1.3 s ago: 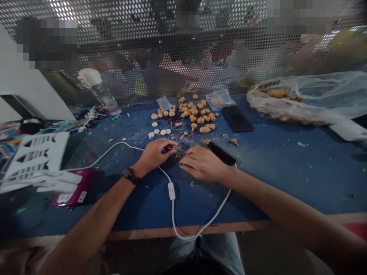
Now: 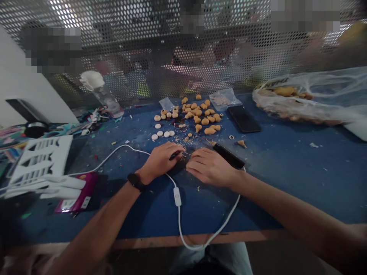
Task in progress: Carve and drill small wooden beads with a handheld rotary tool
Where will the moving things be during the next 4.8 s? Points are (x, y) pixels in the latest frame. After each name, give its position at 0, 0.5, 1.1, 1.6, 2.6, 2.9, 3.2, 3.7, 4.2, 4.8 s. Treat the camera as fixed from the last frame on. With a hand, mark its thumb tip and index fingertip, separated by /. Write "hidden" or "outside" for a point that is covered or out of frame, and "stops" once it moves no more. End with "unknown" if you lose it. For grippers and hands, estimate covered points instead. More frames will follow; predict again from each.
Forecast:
right hand: (187, 168)/(189, 170) (187, 170)/(188, 170) (188, 171)/(185, 171) (188, 171)/(184, 172) (188, 169)/(186, 170) (189, 170)/(185, 172) (190, 173)/(185, 174) (187, 175)/(184, 178) (187, 172)/(183, 175) (188, 168)/(180, 172)

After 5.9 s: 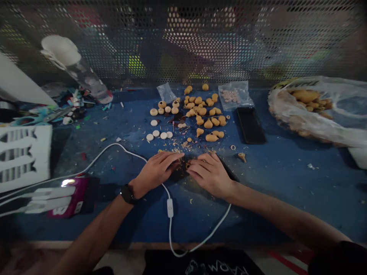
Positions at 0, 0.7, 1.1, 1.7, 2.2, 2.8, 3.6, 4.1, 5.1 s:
black handheld rotary tool: (227, 170) (227, 170) (225, 167) (225, 166) (225, 166) (227, 162) (223, 156) stops
white power cable with inline switch: (170, 208) (170, 208) (170, 208) (170, 208) (170, 208) (171, 205) (171, 207) (171, 208) (177, 188)
left hand: (177, 162)/(184, 155) (179, 164)/(185, 157) (179, 163)/(185, 156) (179, 162)/(185, 155) (180, 163)/(186, 156) (177, 193)/(172, 185) (173, 204)/(167, 191) (176, 202)/(170, 189) (175, 188)/(174, 185)
right hand: (188, 168)/(187, 170) (214, 150)/(216, 156) (212, 157)/(220, 159) (213, 157)/(218, 158) (215, 158)/(217, 157) (216, 154)/(212, 149) (217, 150)/(208, 145) stops

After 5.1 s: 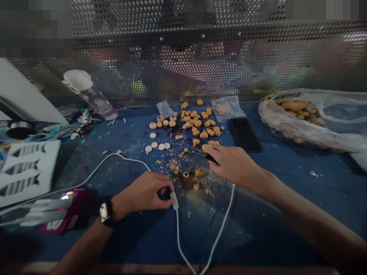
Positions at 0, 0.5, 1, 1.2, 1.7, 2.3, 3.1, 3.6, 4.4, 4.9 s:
black handheld rotary tool: (220, 166) (219, 166) (220, 166) (219, 165) (219, 163) (217, 161) (212, 160) (214, 172) stops
small hollow tan gourd bead: (186, 175) (186, 175) (186, 175) (186, 175) (187, 175) (185, 152) (181, 154) (183, 156) (183, 158) (185, 160)
left hand: (172, 199)/(171, 196) (177, 194)/(173, 192) (178, 194)/(173, 192) (178, 195)/(172, 193) (188, 180)/(191, 173) (185, 151)/(186, 148) (181, 155)/(180, 149) (181, 156)/(183, 153) (184, 159)/(185, 154) (187, 160)/(185, 157)
right hand: (213, 159)/(205, 152) (212, 159)/(205, 152) (211, 159)/(205, 151) (212, 158)/(205, 151) (212, 157)/(206, 151) (209, 156)/(201, 143) (200, 159)/(198, 151) (201, 174)/(202, 170) stops

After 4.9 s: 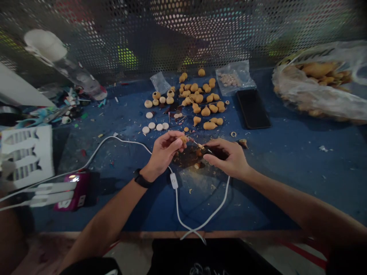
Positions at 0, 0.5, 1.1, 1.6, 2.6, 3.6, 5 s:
left hand: (184, 140)/(183, 137) (189, 146)/(187, 137) stops

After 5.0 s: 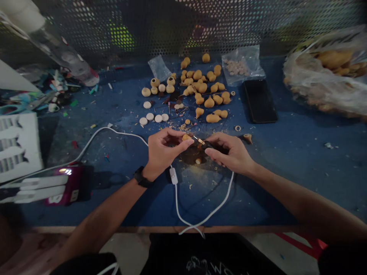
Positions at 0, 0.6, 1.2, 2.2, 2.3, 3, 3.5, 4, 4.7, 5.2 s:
black handheld rotary tool: (217, 148) (217, 148) (217, 148) (224, 153) (226, 158) (225, 166) (222, 167) stops
small hollow tan gourd bead: (186, 138) (186, 138) (186, 138) (191, 141) (188, 143) (191, 146) (193, 149) stops
left hand: (193, 140)/(185, 137) (194, 140)/(185, 137) (193, 139)/(185, 137) (197, 145)/(190, 137) (197, 148)/(191, 139) (195, 150)/(191, 140) (198, 154)/(191, 145) stops
right hand: (203, 150)/(204, 148) (203, 150)/(205, 149) (203, 150)/(205, 148) (209, 151)/(211, 150) (212, 157)/(214, 154) (212, 164)/(212, 160) (210, 166)/(209, 161) stops

